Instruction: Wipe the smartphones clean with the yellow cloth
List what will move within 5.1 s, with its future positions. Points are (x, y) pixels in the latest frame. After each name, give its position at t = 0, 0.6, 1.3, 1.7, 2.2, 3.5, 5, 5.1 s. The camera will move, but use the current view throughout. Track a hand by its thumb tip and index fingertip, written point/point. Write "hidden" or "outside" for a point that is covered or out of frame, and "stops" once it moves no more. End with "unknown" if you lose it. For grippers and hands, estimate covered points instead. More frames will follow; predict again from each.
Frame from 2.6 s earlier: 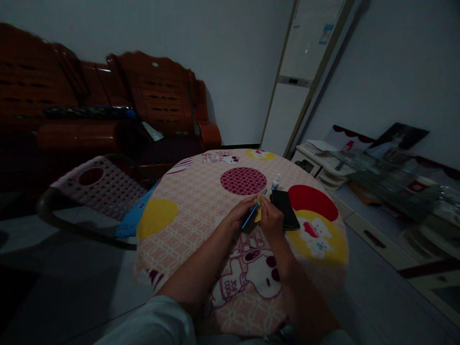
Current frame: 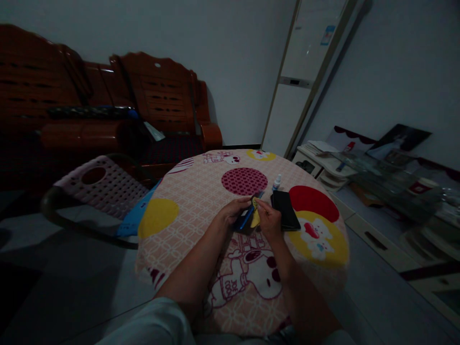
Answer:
blue smartphone: (248, 214) (244, 201) (249, 208) (247, 212) (248, 220) stops
yellow cloth: (255, 215) (255, 217) (260, 211) (265, 210) (265, 211) (263, 213) (259, 212) (258, 213)
left hand: (253, 204)/(256, 199) (239, 191)/(248, 193) (241, 188)/(256, 194) (246, 193)/(262, 204) (255, 203)/(261, 210) (253, 199)/(263, 211) (250, 196)/(260, 204) (251, 197)/(260, 205)
right hand: (259, 207)/(254, 200) (256, 209)/(251, 202) (262, 207)/(257, 200) (270, 204)/(266, 197) (269, 204)/(266, 197) (267, 204)/(263, 198) (262, 206)/(259, 198) (261, 206)/(256, 199)

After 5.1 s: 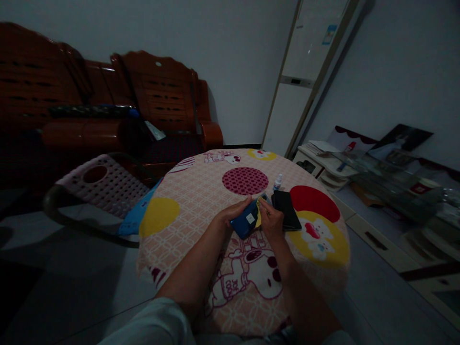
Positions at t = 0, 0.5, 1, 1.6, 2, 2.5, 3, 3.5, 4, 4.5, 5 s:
blue smartphone: (249, 217) (249, 215) (249, 215) (250, 218) (248, 212) (246, 207) (247, 209) (249, 208) (252, 206) (249, 201) (240, 199)
yellow cloth: (259, 213) (258, 213) (256, 214) (257, 216) (255, 217) (252, 221) (250, 219) (250, 220) (249, 221) (245, 222) (243, 222)
left hand: (252, 196)/(260, 205) (249, 194)/(260, 203) (250, 194)/(260, 204) (253, 196)/(258, 209) (246, 190)/(259, 201) (239, 187)/(254, 197) (241, 188)/(255, 200) (243, 188)/(259, 199) (243, 190)/(257, 201) (236, 188)/(254, 193) (231, 188)/(246, 191)
right hand: (261, 206)/(257, 199) (259, 207)/(254, 201) (257, 208)/(252, 201) (258, 207)/(253, 200) (255, 210)/(250, 203) (252, 213)/(245, 206) (250, 214)/(244, 207) (250, 214)/(243, 207) (248, 214)/(242, 206) (244, 216)/(237, 209) (242, 218)/(235, 212)

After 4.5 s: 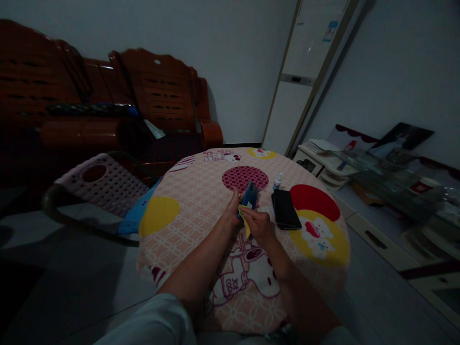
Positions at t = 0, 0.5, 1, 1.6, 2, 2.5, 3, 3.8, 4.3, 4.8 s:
blue smartphone: (249, 200) (240, 198) (240, 197) (241, 197) (247, 200) stops
yellow cloth: (245, 220) (243, 221) (246, 220) (249, 219) (248, 220) (255, 214) stops
left hand: (236, 187)/(254, 192) (231, 187)/(246, 189) (230, 187)/(245, 188) (232, 187)/(248, 189) (240, 189)/(255, 195) (235, 189)/(243, 191) (243, 191)/(244, 194) (250, 194)/(253, 196) (248, 194)/(251, 195) (245, 192)/(249, 195)
right hand: (244, 215)/(237, 208) (242, 217)/(235, 210) (244, 215)/(238, 208) (249, 213)/(242, 206) (248, 214)/(242, 207) (256, 208)/(251, 202) (257, 206)/(253, 199) stops

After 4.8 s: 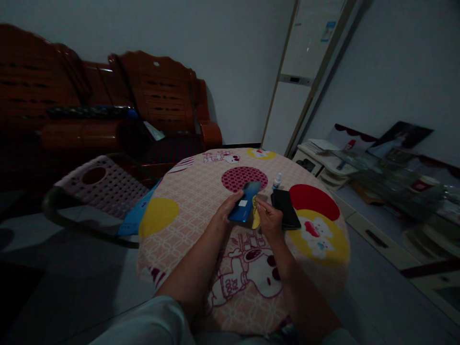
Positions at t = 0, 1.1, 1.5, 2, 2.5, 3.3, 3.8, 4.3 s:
blue smartphone: (244, 202) (243, 205) (246, 210) (245, 209) (244, 210) (237, 204) (233, 201) (217, 199)
yellow cloth: (256, 214) (255, 214) (251, 216) (250, 215) (250, 216) (245, 219) (234, 224) (242, 224)
left hand: (244, 193)/(248, 195) (250, 193)/(251, 195) (254, 197)/(255, 192) stops
right hand: (259, 206)/(255, 199) (258, 207)/(254, 199) (253, 210)/(248, 200) (253, 210)/(248, 200) (254, 209)/(248, 201) (247, 213)/(242, 204) (235, 224)/(227, 216) (242, 219)/(236, 214)

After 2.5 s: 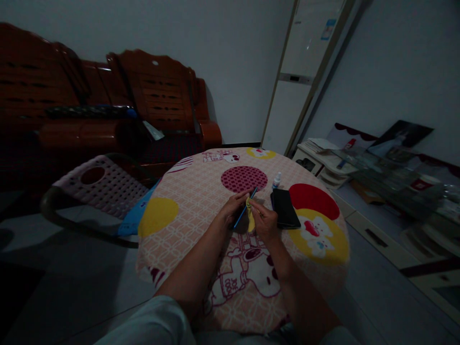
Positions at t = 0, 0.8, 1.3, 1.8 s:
blue smartphone: (244, 209) (237, 203) (233, 200) (217, 198)
yellow cloth: (250, 216) (245, 218) (234, 223) (242, 224)
right hand: (253, 209)/(248, 200) (246, 213)/(242, 204) (235, 224)/(227, 215) (242, 218)/(236, 213)

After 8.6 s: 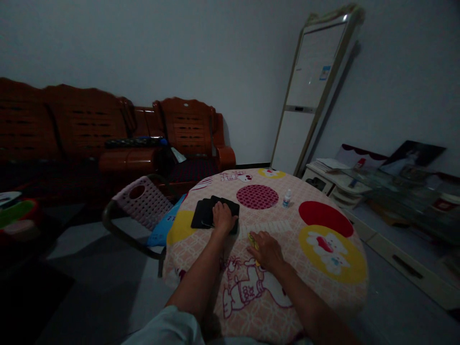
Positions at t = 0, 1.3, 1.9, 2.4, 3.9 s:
yellow cloth: (254, 248) (268, 224) (262, 227) (261, 228) (269, 230)
black smartphone: (229, 215) hidden (257, 219) (260, 224) (260, 229)
right hand: (249, 249)/(249, 235) (267, 216)/(265, 214) (261, 219)/(259, 216) (260, 221)/(258, 216) (272, 213)/(268, 215)

